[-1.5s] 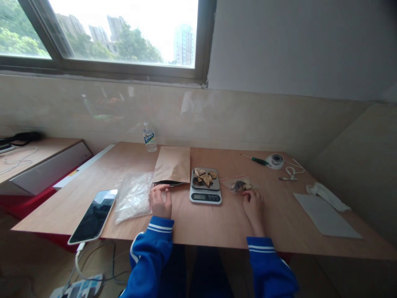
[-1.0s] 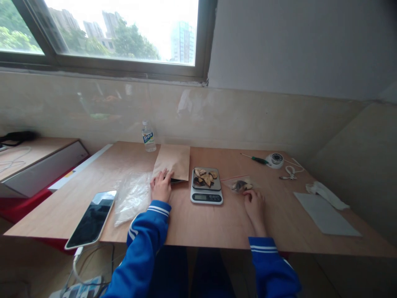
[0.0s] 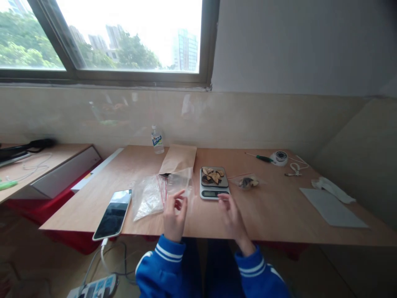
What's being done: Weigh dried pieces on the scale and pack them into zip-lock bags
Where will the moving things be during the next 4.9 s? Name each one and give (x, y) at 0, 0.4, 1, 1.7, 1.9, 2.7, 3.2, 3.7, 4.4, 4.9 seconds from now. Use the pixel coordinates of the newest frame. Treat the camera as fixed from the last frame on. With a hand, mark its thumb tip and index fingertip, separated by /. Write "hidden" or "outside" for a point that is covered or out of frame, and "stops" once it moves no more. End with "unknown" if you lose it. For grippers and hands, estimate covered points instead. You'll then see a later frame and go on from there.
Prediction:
clear zip-lock bag: (179, 184) (196, 192) (175, 183) (186, 184) (185, 185) stops
pile of tan and dark dried slices: (213, 175) (213, 175) (213, 175) (202, 172) hidden hidden hidden hidden hidden (200, 167)
left hand: (185, 199)/(182, 192) (186, 200)/(184, 199) (182, 190)/(181, 194) (183, 191)/(182, 193) (183, 192)/(181, 192) (182, 192)/(179, 192) (181, 192)/(178, 193) (181, 192)/(178, 192) (175, 192)/(174, 193) (176, 191)/(175, 193)
right hand: (224, 199)/(221, 196) (215, 195)/(213, 199) (222, 172)/(224, 170) (202, 167)/(201, 166) (198, 172)/(195, 170) (205, 170)/(202, 167) (204, 171)/(204, 164) (203, 165)/(202, 160) (208, 175)/(208, 169) (204, 170)/(205, 162)

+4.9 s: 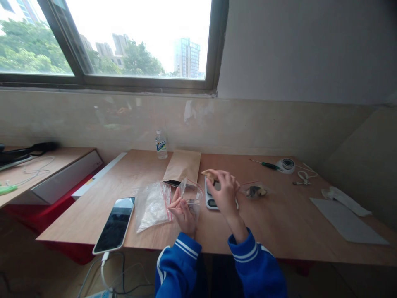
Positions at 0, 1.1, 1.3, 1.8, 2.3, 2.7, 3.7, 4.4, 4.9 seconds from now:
clear zip-lock bag: (190, 195) (206, 203) (212, 207) (219, 211) stops
pile of tan and dark dried slices: (208, 175) (205, 206) (211, 210) (217, 215) stops
left hand: (183, 200)/(181, 202) (193, 201)/(189, 191) (196, 201)/(196, 199) (203, 199)/(205, 200) (200, 198)/(201, 201) (199, 198)/(201, 197) (200, 199)/(200, 201) (203, 201)/(202, 199) (202, 201)/(197, 197)
right hand: (213, 179)/(214, 170) (221, 196)/(213, 194) (229, 196)/(221, 196) (237, 202)/(234, 200) (239, 203)/(232, 202) (237, 203)/(233, 201) stops

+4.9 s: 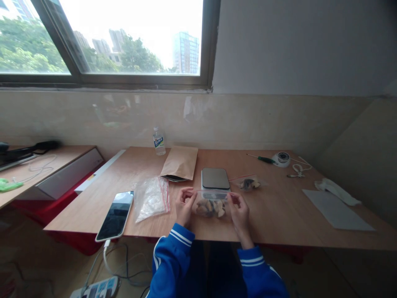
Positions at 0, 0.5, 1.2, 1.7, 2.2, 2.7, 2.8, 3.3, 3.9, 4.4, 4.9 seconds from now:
left hand: (196, 193)/(192, 189) (198, 194)/(197, 194) (200, 194)/(198, 193) (199, 194)/(197, 195) (203, 196)/(202, 195) stops
right hand: (228, 196)/(229, 194) (228, 196)/(229, 191) (224, 197)/(223, 194) (225, 197)/(225, 196) (222, 198)/(222, 193) (222, 199)/(221, 197) (222, 199)/(221, 197) (225, 197)/(225, 191) (206, 193)/(207, 199) (210, 195)/(209, 197) (212, 199)/(211, 198)

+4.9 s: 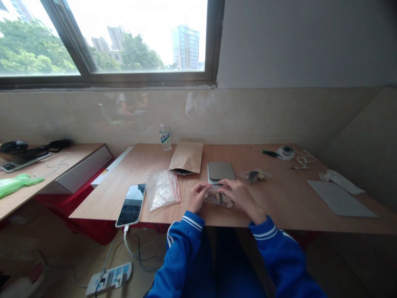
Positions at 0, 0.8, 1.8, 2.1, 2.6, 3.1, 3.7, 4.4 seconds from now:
clear zip-lock bag: (218, 196) (222, 197) (258, 180) stops
left hand: (210, 186)/(210, 187) (206, 184)/(213, 186) (194, 181)/(198, 182) (186, 178)/(182, 172) (187, 170)/(188, 169) (191, 169)/(190, 167) unknown
right hand: (220, 189)/(219, 188) (231, 188)/(227, 190) (254, 177)/(249, 171) stops

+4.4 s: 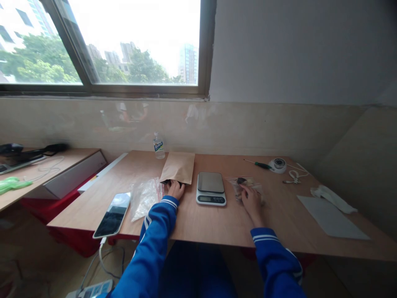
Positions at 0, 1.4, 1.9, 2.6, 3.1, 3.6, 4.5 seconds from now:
small bunch of tan and dark dried pieces: hidden hidden hidden hidden (178, 192) (210, 182) (209, 184)
left hand: (182, 184)/(179, 181) (182, 194)/(184, 189) (184, 198)/(186, 193) (186, 202)/(187, 196) (180, 193)/(181, 188) (211, 181)/(213, 170) (171, 188)/(173, 183)

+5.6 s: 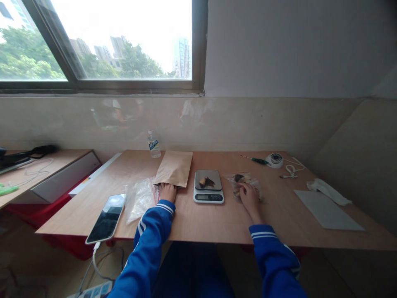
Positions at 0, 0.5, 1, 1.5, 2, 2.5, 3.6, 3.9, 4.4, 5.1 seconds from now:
brown kraft paper pouch: hidden (175, 169) (175, 169) (175, 170) (174, 171) (174, 172) (172, 178) (172, 175) (173, 168) (173, 168)
small bunch of dark dried pieces: hidden hidden hidden hidden hidden hidden (172, 200) (172, 196) (167, 188) (212, 177)

